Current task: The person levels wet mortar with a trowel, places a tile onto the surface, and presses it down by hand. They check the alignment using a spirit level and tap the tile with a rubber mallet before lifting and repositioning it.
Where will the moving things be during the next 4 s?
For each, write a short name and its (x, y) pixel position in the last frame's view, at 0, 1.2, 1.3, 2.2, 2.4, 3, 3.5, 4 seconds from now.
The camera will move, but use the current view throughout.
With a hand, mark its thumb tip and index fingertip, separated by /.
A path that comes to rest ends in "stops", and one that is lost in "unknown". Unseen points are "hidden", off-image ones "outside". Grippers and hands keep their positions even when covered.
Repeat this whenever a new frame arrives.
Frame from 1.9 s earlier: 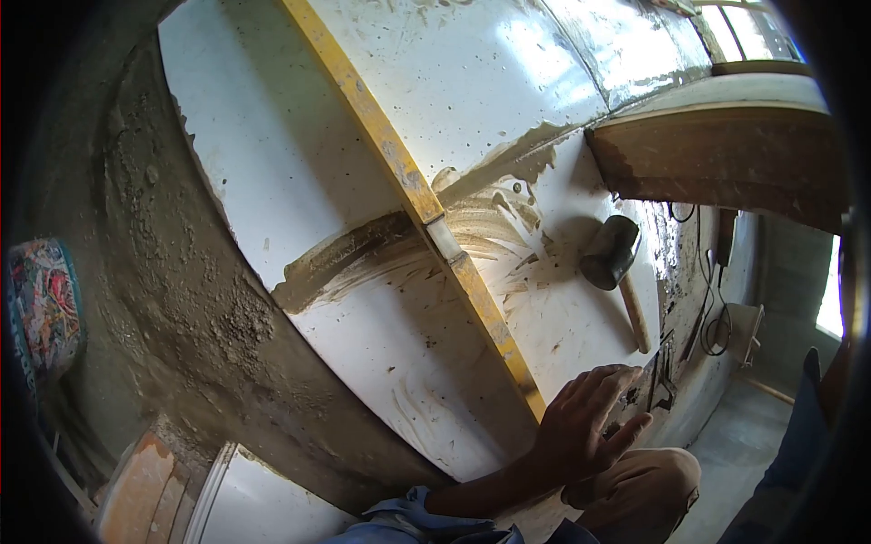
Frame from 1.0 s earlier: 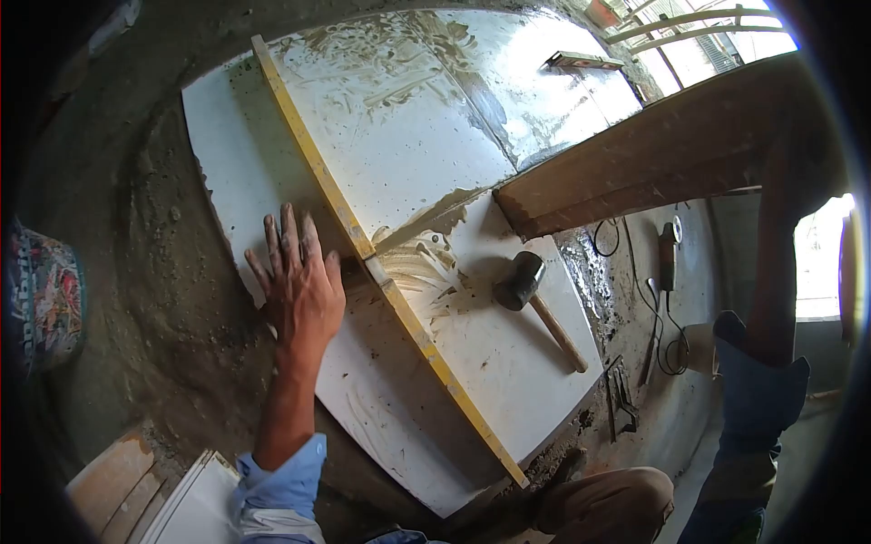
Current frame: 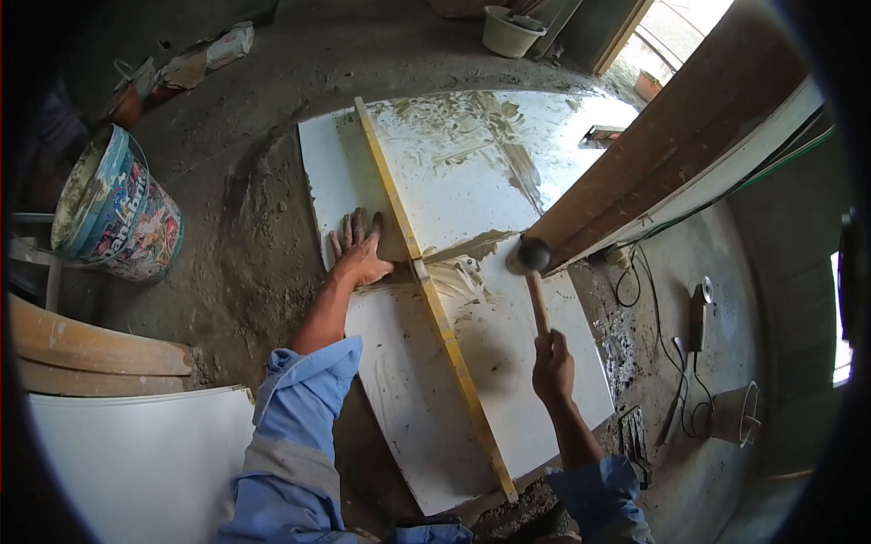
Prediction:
rubber mallet with wooden handle: (533, 279) (467, 210) (507, 183) (499, 199) (508, 174) (506, 197) (502, 198) (479, 231)
left hand: (390, 273)/(373, 218) (389, 272)/(378, 218) (389, 271)/(377, 219) (397, 275)/(372, 217) (398, 272)/(373, 214) (396, 271)/(371, 212) (368, 276)/(369, 223) (369, 276)/(347, 223)
right hand: (539, 339)/(547, 332) (482, 260)/(490, 249) (490, 256)/(499, 246) (488, 266)/(497, 259) (490, 254)/(502, 247) (486, 277)/(498, 274) (485, 269)/(498, 265) (486, 290)/(502, 285)

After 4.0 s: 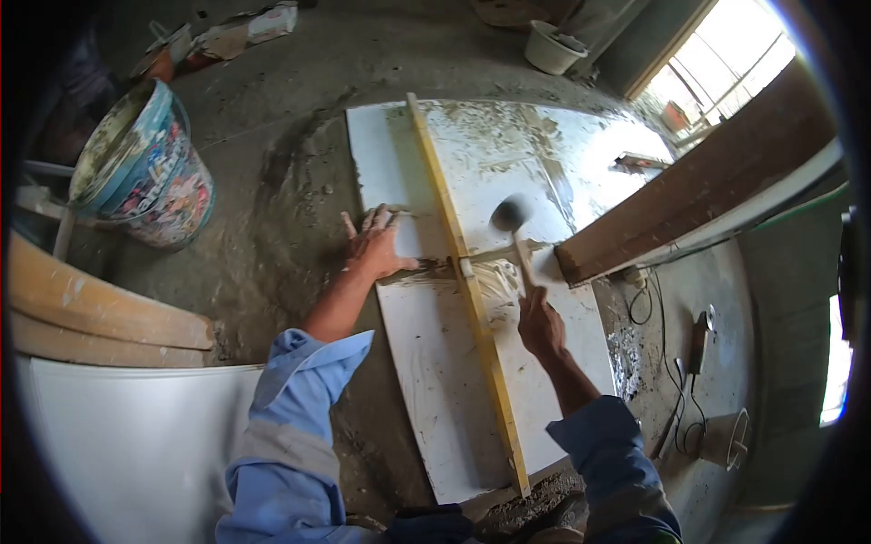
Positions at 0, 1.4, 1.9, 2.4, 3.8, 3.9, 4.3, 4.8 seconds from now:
rubber mallet with wooden handle: (519, 238) (448, 224) (444, 219) (453, 222) (439, 218) (441, 230) (449, 228) (454, 211)
left hand: (413, 268)/(395, 214) (398, 273)/(378, 221) stops
right hand: (524, 294)/(537, 291) (435, 314)/(451, 315) (432, 307)/(447, 308) (429, 306)/(444, 308) (432, 306)/(446, 310) (432, 300)/(447, 305) (432, 305)/(447, 309) (448, 297)/(459, 307)

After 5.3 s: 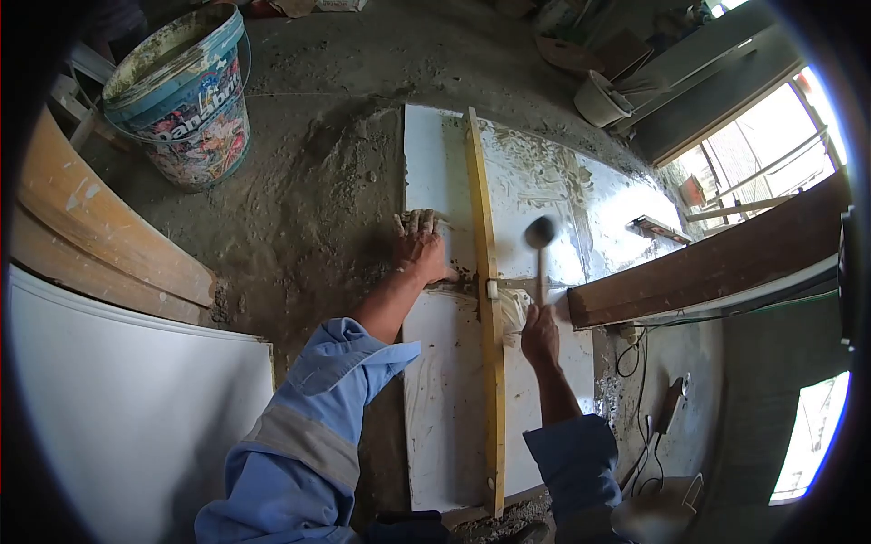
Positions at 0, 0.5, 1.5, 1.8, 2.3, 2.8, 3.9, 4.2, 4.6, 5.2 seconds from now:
rubber mallet with wooden handle: (542, 252) (531, 260) (548, 255) (570, 246) (570, 263) (566, 243) (525, 275) (580, 238) (497, 247) (500, 256)
right hand: (545, 301)/(549, 305) (532, 315)/(539, 320) (529, 318)/(536, 324) (537, 315)/(543, 323) (537, 322)/(542, 328) (538, 313)/(546, 319) (516, 331)/(525, 335) (537, 315)/(533, 325) (461, 320)/(467, 329) (462, 325)/(468, 333)

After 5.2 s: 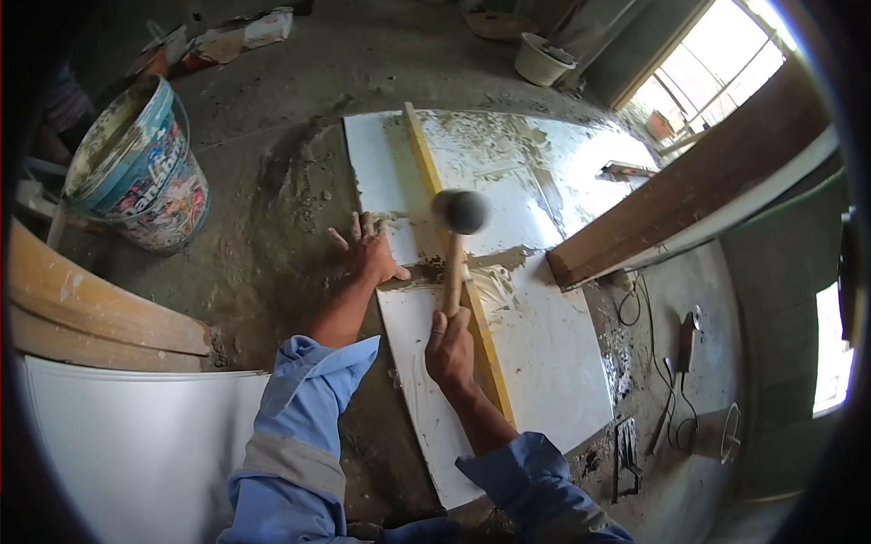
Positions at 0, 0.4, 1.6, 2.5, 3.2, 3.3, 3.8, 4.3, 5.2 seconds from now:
rubber mallet with wooden handle: (457, 238) (450, 228) (528, 221) (545, 222) (531, 220) (539, 210) (512, 238) (581, 314) (553, 371)
left hand: (403, 277)/(381, 220) (402, 278)/(386, 222) (426, 267)/(419, 234) (427, 270)/(418, 228) (426, 266)/(419, 230) (426, 267)/(419, 231) (433, 268)/(421, 229) stops
right hand: (437, 314)/(447, 321) (443, 311)/(454, 318) (519, 282)/(523, 291) (535, 287)/(538, 298) (536, 278)/(539, 289) (537, 274)/(540, 286) (523, 295)/(525, 310) (564, 377)/(560, 389) (549, 415)/(550, 423)

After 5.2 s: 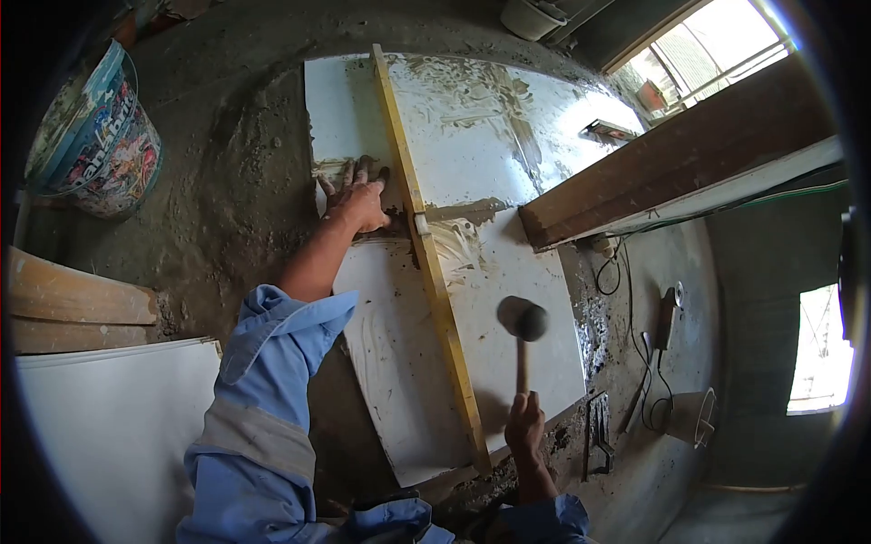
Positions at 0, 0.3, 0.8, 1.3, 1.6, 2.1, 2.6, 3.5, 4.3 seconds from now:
rubber mallet with wooden handle: (523, 340) (490, 299) (496, 297) (527, 302) stops
right hand: (516, 389)/(517, 397) (496, 363)/(502, 374) (498, 360)/(501, 373) (571, 324)/(591, 303) (738, 146)/(769, 139) (751, 146)/(785, 148) (761, 164)/(772, 138) (750, 143)/(777, 132) (746, 141)/(774, 132)

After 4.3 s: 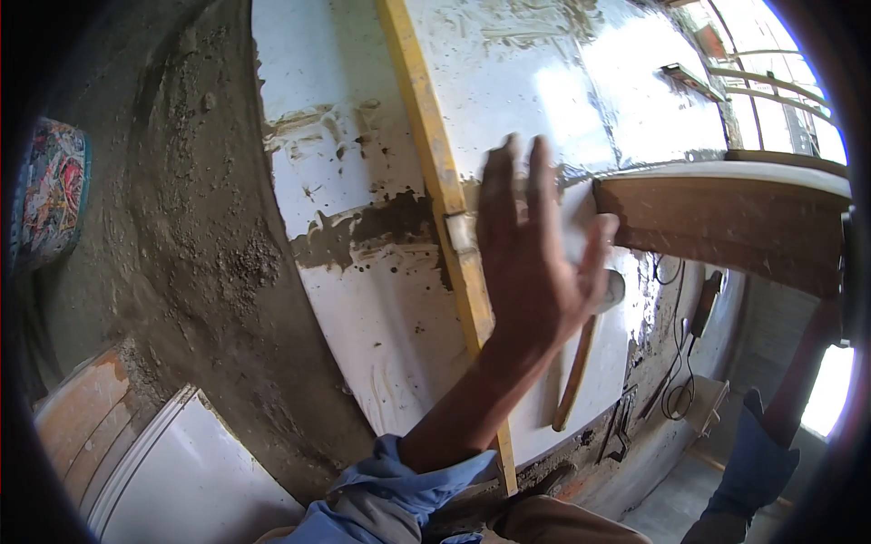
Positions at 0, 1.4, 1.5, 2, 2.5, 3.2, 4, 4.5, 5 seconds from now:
rubber mallet with wooden handle: (588, 326) (676, 345) (670, 355) (666, 365) stops
long yellow spirit level: (459, 234) (548, 312) (541, 311) (671, 418) hidden (795, 356) (800, 377) stops
large white notched floor tile: (456, 333) (456, 333) (456, 333) (456, 333) (456, 333) (456, 333) (456, 333) (483, 312) (487, 309)
left hand: (606, 220)/(527, 143) (519, 433)/(482, 422) (510, 430)/(482, 422) (580, 486)/(557, 475) (608, 493)/(598, 479) (418, 540)/(382, 541) (436, 518)/(409, 507) (439, 505)/(414, 497) (452, 507)/(424, 498)

